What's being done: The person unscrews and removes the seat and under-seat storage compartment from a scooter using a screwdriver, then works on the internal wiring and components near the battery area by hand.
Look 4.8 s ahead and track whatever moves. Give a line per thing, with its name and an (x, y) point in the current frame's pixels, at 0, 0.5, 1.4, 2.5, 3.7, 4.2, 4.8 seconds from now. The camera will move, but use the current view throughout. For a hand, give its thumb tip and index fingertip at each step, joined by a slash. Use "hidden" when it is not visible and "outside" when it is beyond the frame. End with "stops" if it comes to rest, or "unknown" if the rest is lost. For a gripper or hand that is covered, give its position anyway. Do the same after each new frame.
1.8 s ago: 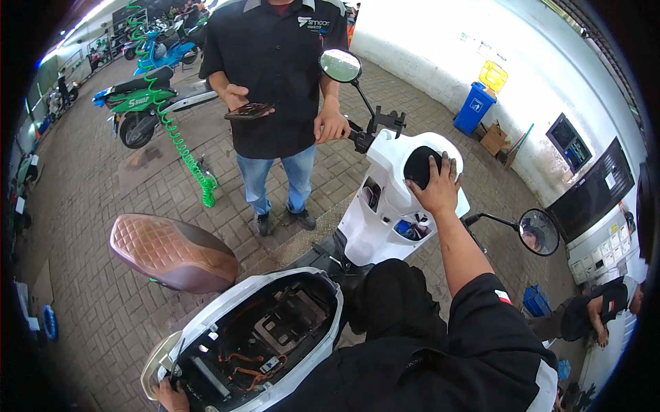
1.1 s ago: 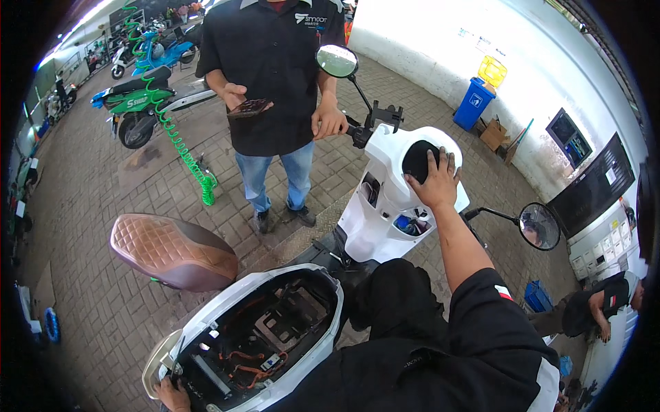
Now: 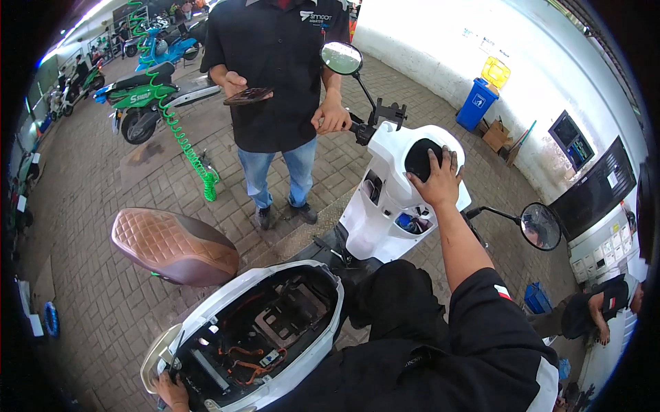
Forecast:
right hand: (413, 176)/(433, 149) (412, 176)/(433, 150) (413, 175)/(434, 147) (413, 176)/(433, 148) (393, 294)/(394, 267) (393, 292)/(394, 264) (373, 293)/(375, 264)

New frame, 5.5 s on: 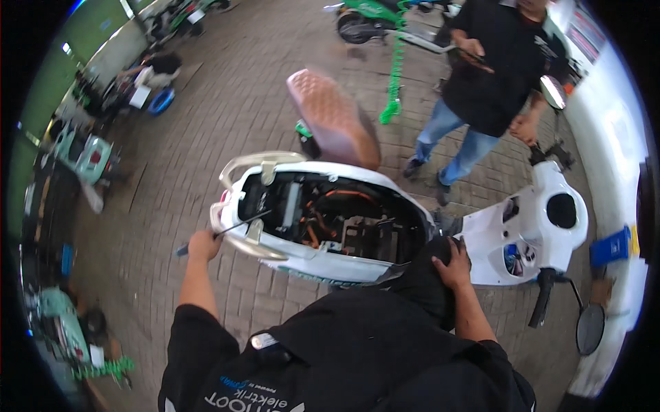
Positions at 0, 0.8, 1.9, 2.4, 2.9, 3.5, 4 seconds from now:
long screwdriver with dark red and black handle: (219, 235) (238, 224) (232, 227) (255, 162) (359, 238) (348, 236) (345, 237)
left hand: (222, 236)/(215, 237) (243, 226)/(233, 227) (234, 228)/(224, 228) (265, 167)/(274, 175) (333, 223)/(335, 226) (323, 231)/(312, 229) (322, 239)/(312, 236)
right hand: (435, 260)/(452, 237) (310, 241)/(312, 220) (322, 258)/(318, 251) (350, 249)/(352, 218) (396, 247)/(395, 247) (375, 241)/(376, 237) (371, 242)/(371, 241)

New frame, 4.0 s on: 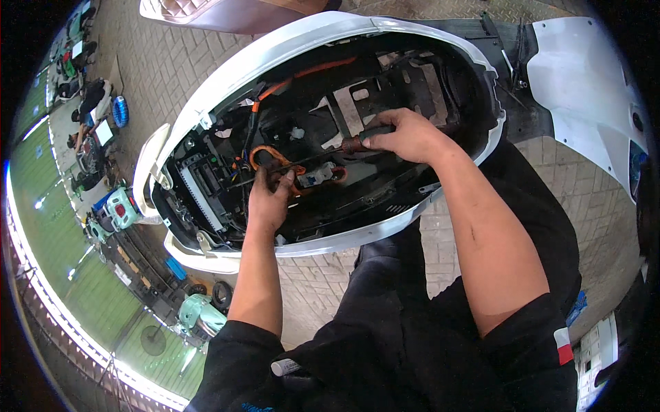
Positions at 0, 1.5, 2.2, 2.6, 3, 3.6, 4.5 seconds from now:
long screwdriver with dark red and black handle: (320, 156) (310, 159) (312, 163) (314, 150) (317, 146) (319, 156) (311, 169)
left hand: (289, 173)/(279, 167) (307, 181)/(293, 155) (324, 169)/(313, 159) (330, 159)/(320, 148) (329, 154)/(318, 146) (315, 157)/(316, 154) (325, 168)/(323, 160)
right hand: (370, 145)/(377, 128) (363, 133)/(369, 128) (355, 162)/(372, 143) (378, 138)/(380, 120) (372, 135)/(366, 108) (367, 134)/(373, 128) (357, 151)/(370, 159)

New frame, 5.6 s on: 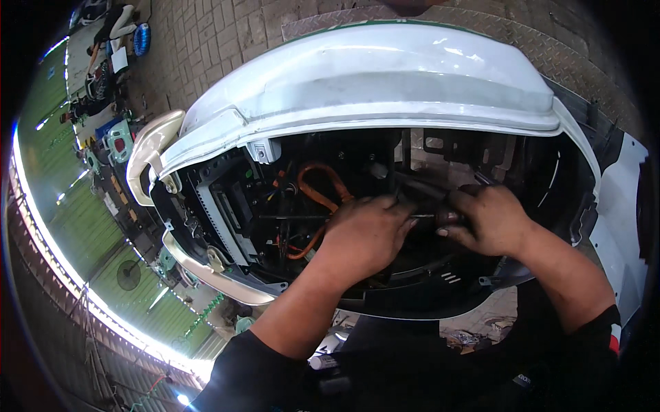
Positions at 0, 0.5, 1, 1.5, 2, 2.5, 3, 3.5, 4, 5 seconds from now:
long screwdriver with dark red and black handle: (376, 216) (380, 221) (365, 216) (360, 223) (395, 206) (567, 266) (548, 204) hidden hidden hidden
left hand: (413, 231)/(412, 207) (413, 227)/(408, 217) (420, 239)/(422, 192) (431, 253)/(431, 197) (397, 254)/(414, 203) (416, 305)/(435, 289) (444, 291)/(446, 265) (447, 287)/(462, 270) (540, 347)/(551, 329) unknown
right hand: (451, 234)/(451, 206) (454, 243)/(452, 225) (456, 235)/(454, 223) (449, 238)/(446, 225) (439, 242)/(441, 219) (540, 299)/(546, 287) (531, 228)/(552, 219) (482, 333)/(490, 324) (520, 357)/(523, 349) unknown

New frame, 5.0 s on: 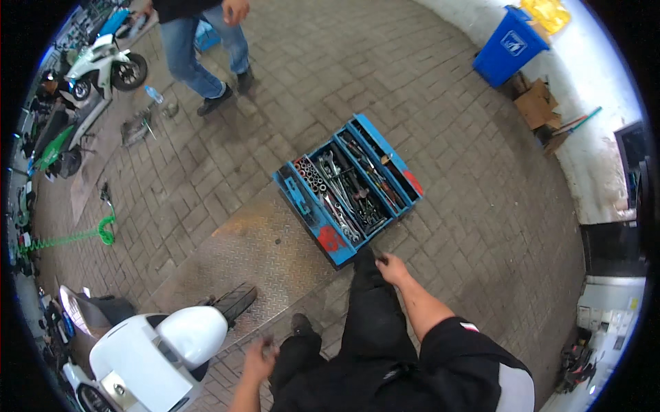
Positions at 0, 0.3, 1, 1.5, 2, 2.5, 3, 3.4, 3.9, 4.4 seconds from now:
black T-handle socket wrench: (356, 206) (355, 196) (358, 180) (375, 182) outside outside outside outside (121, 400) (121, 382)
left hand: (279, 350)/(270, 339) (342, 383)/(327, 378) (350, 370)/(338, 369) (359, 351)/(347, 343) (330, 406)/(324, 395) outside outside outside (127, 401)/(123, 394) (130, 383)/(130, 376)
right hand: (377, 260)/(380, 255) (360, 212)/(362, 217) (376, 196)/(377, 197) (396, 214)/(394, 210) (326, 397)/(324, 382) outside outside outside (129, 395)/(129, 392) (132, 375)/(133, 369)

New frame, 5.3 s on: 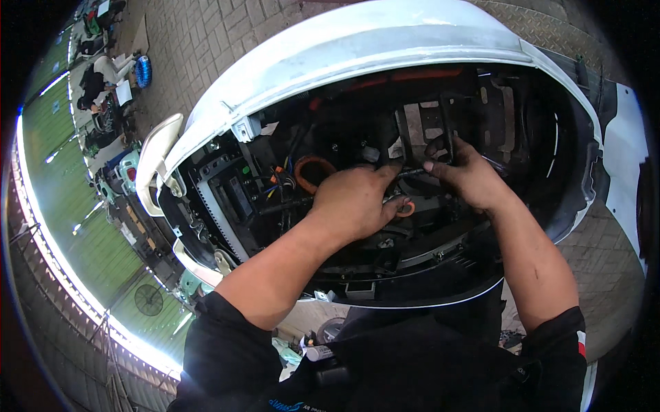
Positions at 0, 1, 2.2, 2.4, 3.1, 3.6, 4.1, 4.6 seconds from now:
black T-handle socket wrench: (361, 186) (366, 193) (374, 173) (372, 196) (375, 201) (367, 187) (401, 191) (388, 188)
left hand: (401, 200)/(392, 171) (394, 207)/(386, 178) (521, 230)/(500, 220) (488, 278)/(478, 263) (400, 211)/(394, 182) (387, 192)/(386, 166) (375, 206)/(373, 187) (355, 199)/(352, 178)
right hand: (428, 165)/(431, 150) (428, 177)/(428, 167) (446, 158)/(444, 122) (470, 150)/(465, 145) (450, 166)/(442, 127) (459, 248)/(457, 226) (395, 169)/(378, 175) (393, 161)/(377, 166)

